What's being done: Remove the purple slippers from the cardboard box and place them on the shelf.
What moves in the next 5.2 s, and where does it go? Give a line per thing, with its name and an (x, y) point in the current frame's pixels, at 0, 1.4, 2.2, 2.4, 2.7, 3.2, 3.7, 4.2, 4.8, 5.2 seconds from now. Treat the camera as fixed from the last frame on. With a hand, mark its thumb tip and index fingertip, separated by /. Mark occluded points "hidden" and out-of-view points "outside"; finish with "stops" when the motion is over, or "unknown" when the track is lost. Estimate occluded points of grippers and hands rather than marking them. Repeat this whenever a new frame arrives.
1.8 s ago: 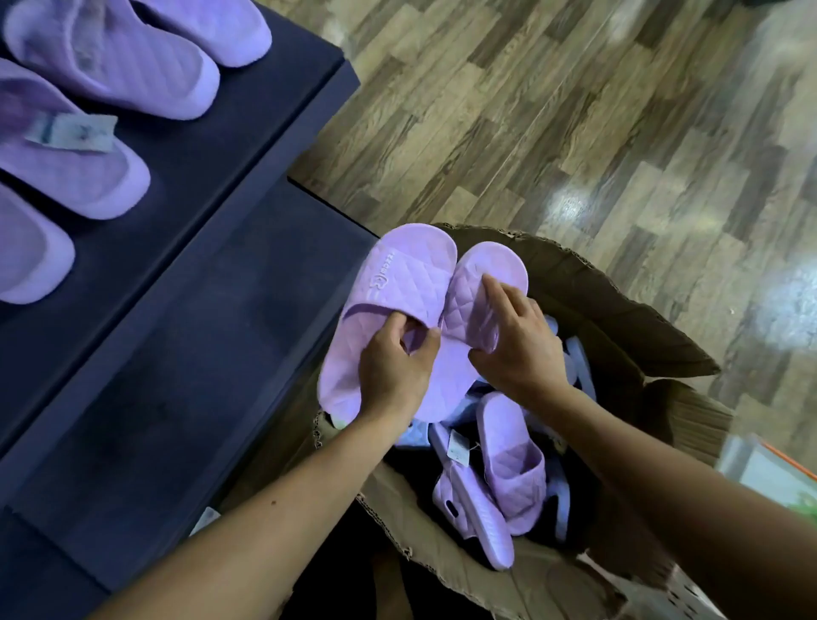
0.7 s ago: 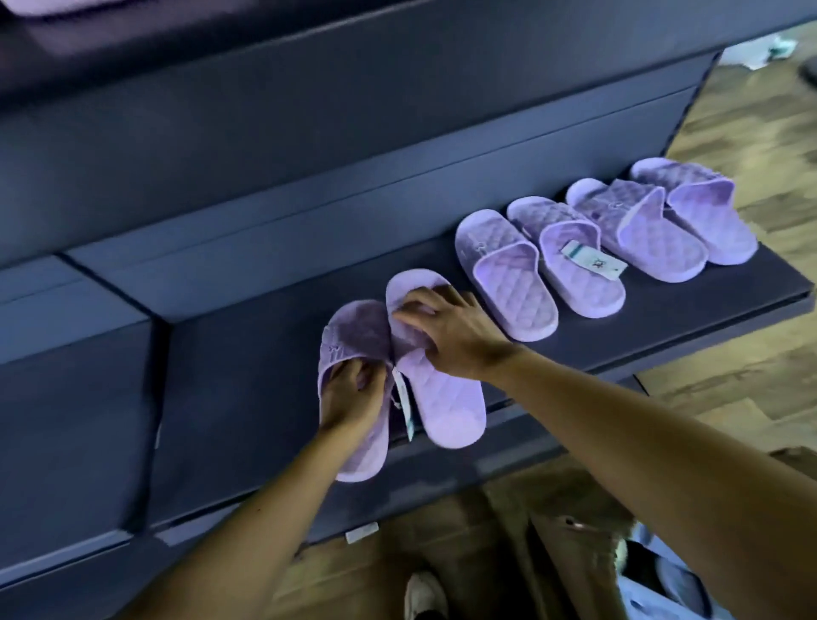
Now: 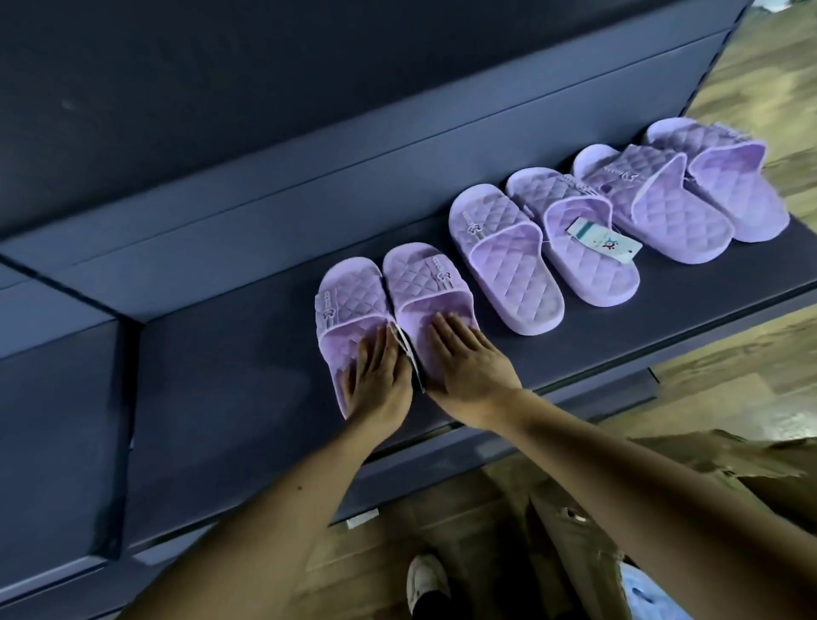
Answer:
purple quilted slipper: (360, 339) (363, 314) stops
purple quilted slipper: (434, 313) (436, 284) stops
purple quilted slipper: outside outside outside outside outside outside outside (686, 579) (530, 584) outside
left hand: (395, 354)/(382, 321) (649, 428)/(656, 379) outside outside outside outside outside (598, 582)/(596, 557) outside/(453, 541) outside/(376, 613)
right hand: (417, 370)/(430, 312) (696, 462)/(667, 414) outside outside outside outside outside/(770, 553) (622, 570)/(617, 537) (532, 585)/(536, 608) outside

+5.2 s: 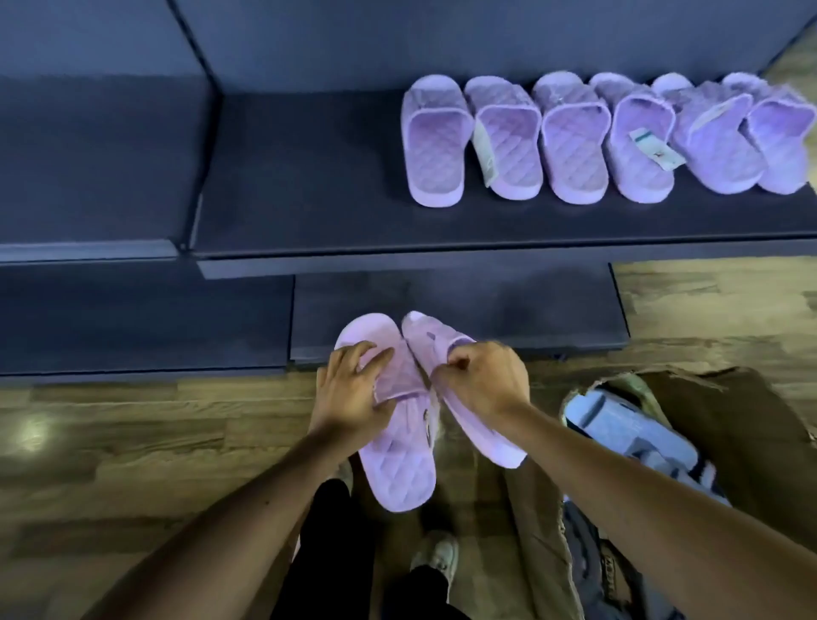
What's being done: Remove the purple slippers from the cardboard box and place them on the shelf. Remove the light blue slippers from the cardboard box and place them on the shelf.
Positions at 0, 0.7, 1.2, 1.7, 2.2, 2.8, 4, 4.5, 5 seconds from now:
purple quilted slipper: (460, 386) (334, 186) (349, 175) (371, 148) stops
purple quilted slipper: (388, 409) (236, 206) (261, 197) (283, 150) (278, 145) (284, 154) stops
light blue quilted slipper: (699, 522) (699, 522) (699, 522) (699, 522) (699, 522) (699, 522) (678, 517) (617, 518) (635, 495)
left hand: (386, 396)/(388, 356) (218, 163)/(255, 149) (300, 249)/(287, 228) (307, 182)/(298, 146) (318, 186)/(314, 150) (581, 346)/(593, 320) (674, 511)/(661, 465) (639, 549)/(632, 490) (649, 513)/(668, 468)
right hand: (442, 367)/(452, 382) (305, 163)/(313, 177) (331, 226)/(339, 195) (343, 190)/(353, 157) (358, 206)/(365, 167) (571, 360)/(582, 324) (718, 518)/(675, 515) (669, 537)/(625, 553) (671, 556)/(651, 572)

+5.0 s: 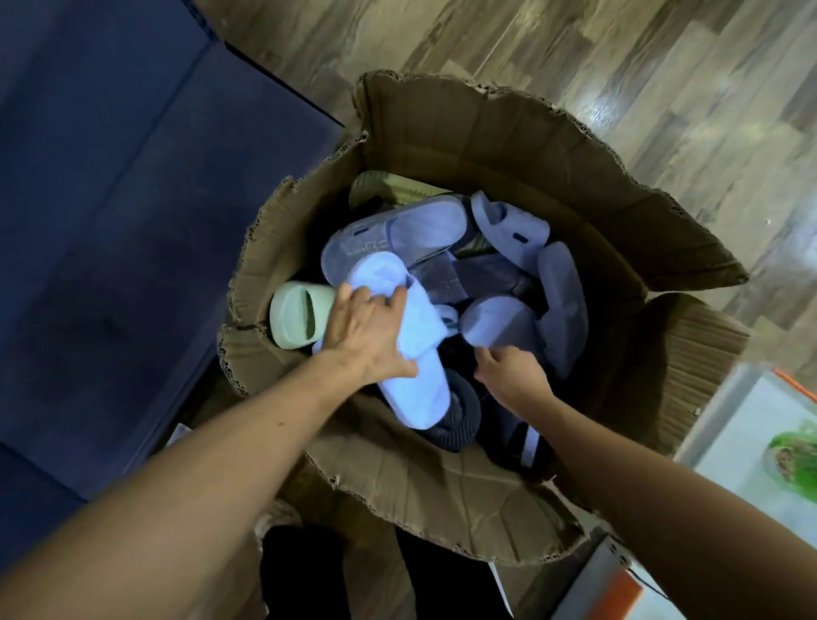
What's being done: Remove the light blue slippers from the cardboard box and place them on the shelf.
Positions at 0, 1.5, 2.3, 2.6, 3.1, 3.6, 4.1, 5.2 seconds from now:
light blue quilted slipper: (400, 339) (334, 433) hidden hidden hidden outside outside outside
light blue quilted slipper: (562, 308) (547, 364) outside hidden outside outside outside outside
left hand: (416, 349)/(403, 280) (367, 410)/(335, 335) outside outside outside outside outside outside
right hand: (479, 347)/(478, 376) (512, 375)/(503, 367) outside unknown

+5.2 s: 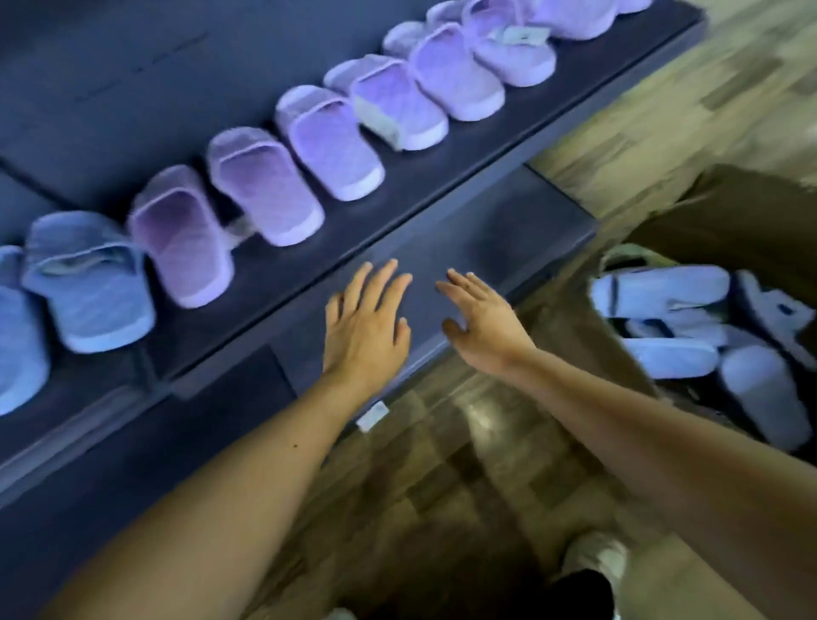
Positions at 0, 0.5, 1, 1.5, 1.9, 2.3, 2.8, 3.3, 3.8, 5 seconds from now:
light blue quilted slipper: (666, 357) (666, 357) (647, 358) (632, 362) (622, 340) (600, 344) (630, 330) (686, 289) (672, 356) (760, 351)
light blue quilted slipper: (660, 289) (660, 289) (660, 289) (660, 289) (660, 289) (662, 288) (700, 306) (799, 263) outside outside
light blue quilted slipper: (677, 327) (677, 327) (677, 327) (677, 327) (677, 327) (677, 327) (699, 326) (733, 323) (708, 336) (801, 294)
left hand: (399, 317)/(402, 272) (735, 335)/(722, 312) (673, 372)/(626, 354) (646, 361)/(585, 366) (650, 342)/(613, 294) (627, 348)/(602, 302) (648, 331)/(631, 276) (726, 289)/(696, 203) (711, 357)/(679, 269) outside/(784, 246)
right hand: (443, 316)/(435, 275) (778, 380)/(754, 362) (722, 399)/(711, 391) (675, 385)/(663, 377) (699, 324)/(692, 319) (644, 309)/(658, 302) (691, 297)/(685, 322) (804, 271)/outside outside outside

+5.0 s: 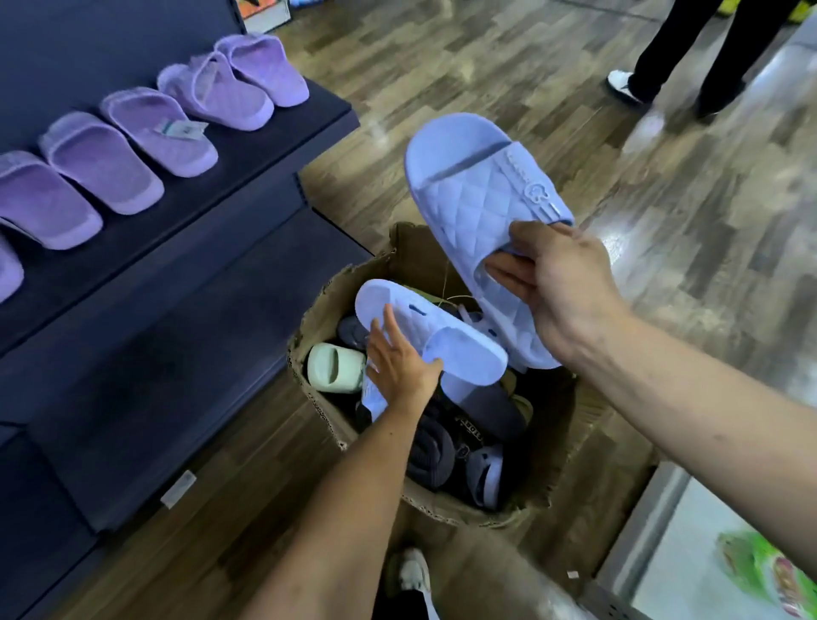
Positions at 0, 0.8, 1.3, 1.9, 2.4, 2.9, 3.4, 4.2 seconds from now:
light blue quilted slipper: (495, 234) (427, 314) (163, 339) outside outside outside outside outside
light blue quilted slipper: (430, 332) (365, 377) (56, 429) outside outside outside outside outside
left hand: (441, 356)/(384, 306) (348, 356)/(345, 341) (44, 391)/(36, 350) outside outside outside outside outside
right hand: (504, 221)/(513, 226) (420, 301)/(421, 304) (120, 358)/(111, 338) outside outside outside outside outside

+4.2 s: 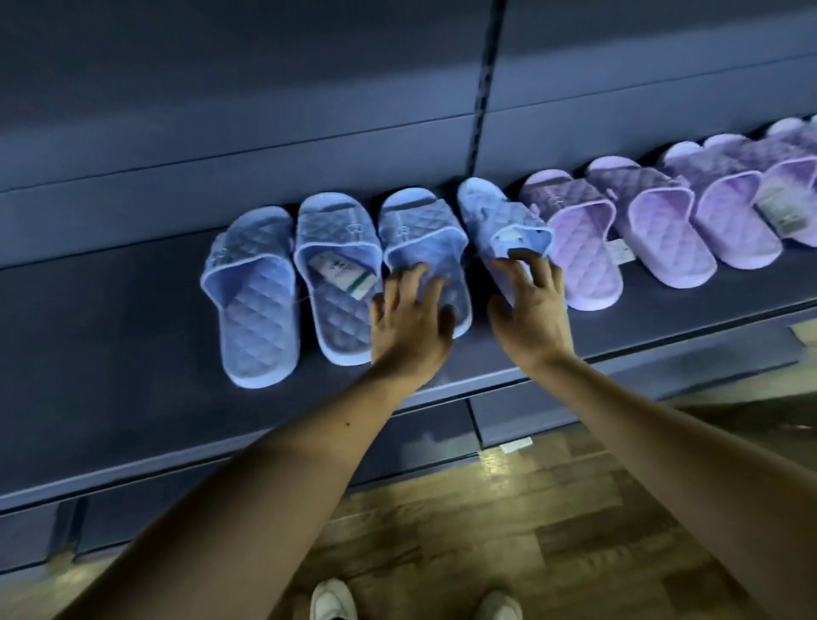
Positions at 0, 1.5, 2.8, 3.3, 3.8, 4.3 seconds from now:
light blue quilted slipper: (426, 260) (613, 375) hidden hidden hidden hidden
light blue quilted slipper: (508, 243) (666, 320) hidden hidden hidden hidden
left hand: (446, 306)/(441, 272) outside outside outside outside outside
right hand: (496, 296)/(492, 263) outside outside outside outside outside

